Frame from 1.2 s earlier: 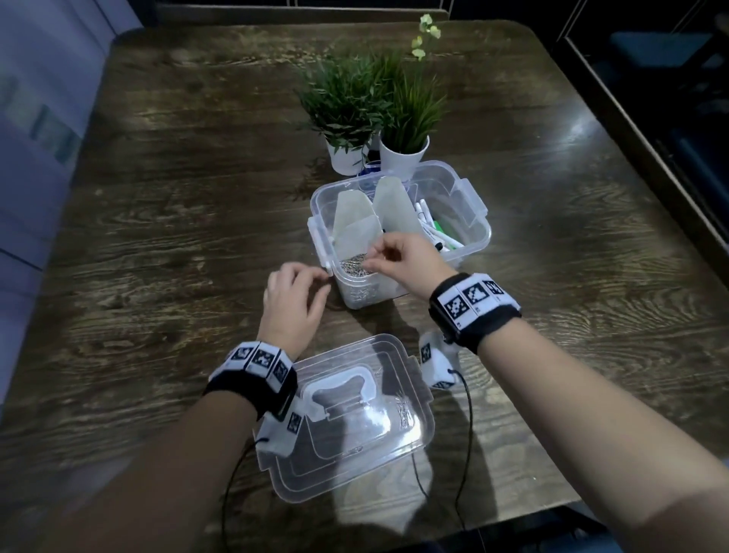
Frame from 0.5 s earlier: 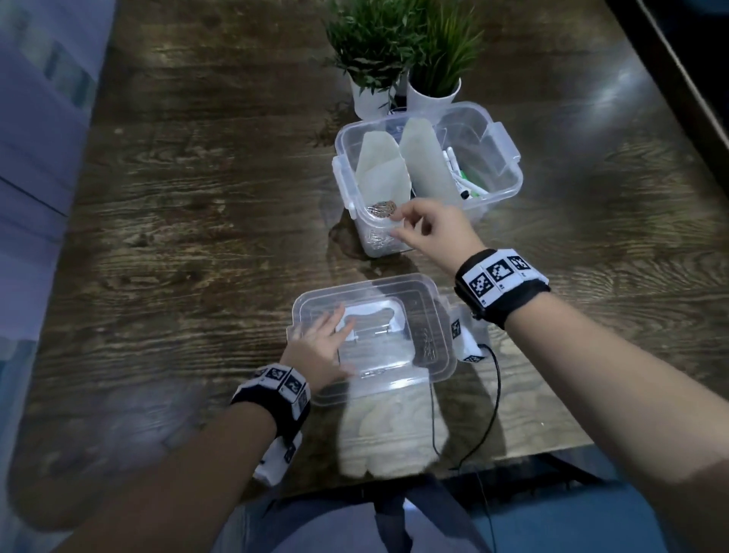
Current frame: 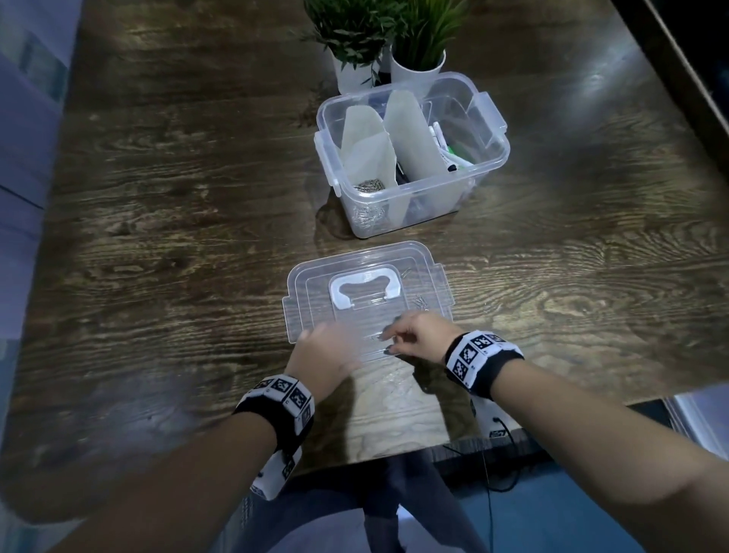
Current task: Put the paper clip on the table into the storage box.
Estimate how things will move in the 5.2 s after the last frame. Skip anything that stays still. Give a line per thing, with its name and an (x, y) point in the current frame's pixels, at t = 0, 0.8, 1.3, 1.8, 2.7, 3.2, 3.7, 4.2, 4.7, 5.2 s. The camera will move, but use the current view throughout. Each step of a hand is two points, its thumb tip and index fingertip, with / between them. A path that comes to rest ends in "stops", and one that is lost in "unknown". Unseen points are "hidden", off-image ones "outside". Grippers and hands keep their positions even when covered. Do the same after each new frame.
left hand: (356, 380)/(357, 355) (367, 337)/(363, 336) (371, 301)/(370, 303) (404, 262)/(403, 261) (392, 237)/(391, 239) (348, 179)/(347, 180) (367, 193)/(365, 185) (372, 328)/(351, 276) stops
right hand: (387, 352)/(381, 339) (419, 313)/(417, 314) (420, 308)/(419, 296) (418, 312)/(417, 312) (419, 255)/(418, 256) (376, 153)/(374, 159) (422, 310)/(413, 288) (417, 323)/(416, 314) (424, 323)/(420, 323) (427, 311)/(422, 304)

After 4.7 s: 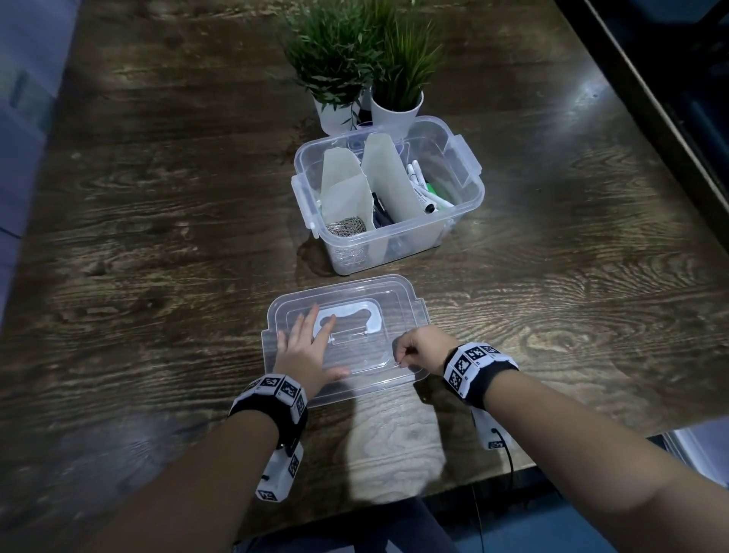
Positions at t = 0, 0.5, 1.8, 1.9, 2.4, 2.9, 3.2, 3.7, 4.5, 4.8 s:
clear plastic lid with white handle: (346, 339) (346, 339) (346, 339) (346, 339) (347, 344) (243, 319) (211, 223) (405, 80) (396, 176) (412, 209)
clear storage box with dividers: (387, 194) (387, 194) (387, 194) (387, 194) (387, 194) (387, 194) (387, 194) (387, 194) (394, 204) (408, 232)
left hand: (350, 368)/(332, 312) (351, 368)/(333, 311) (283, 311)/(258, 293) (279, 313)/(254, 301) (285, 316)/(260, 333) (140, 256)/(142, 309) (53, 130)/(66, 170) (257, 64)/(275, 100) (343, 213)/(305, 187) (349, 234)/(319, 205)
right hand: (405, 362)/(402, 363) (408, 351)/(404, 343) (337, 202)/(337, 208) (344, 201)/(344, 208) (390, 321)/(420, 338) (303, 287)/(345, 290) (332, 169)/(345, 208) (547, 33)/(500, 92) (458, 185)/(476, 167) (474, 230)/(498, 218)

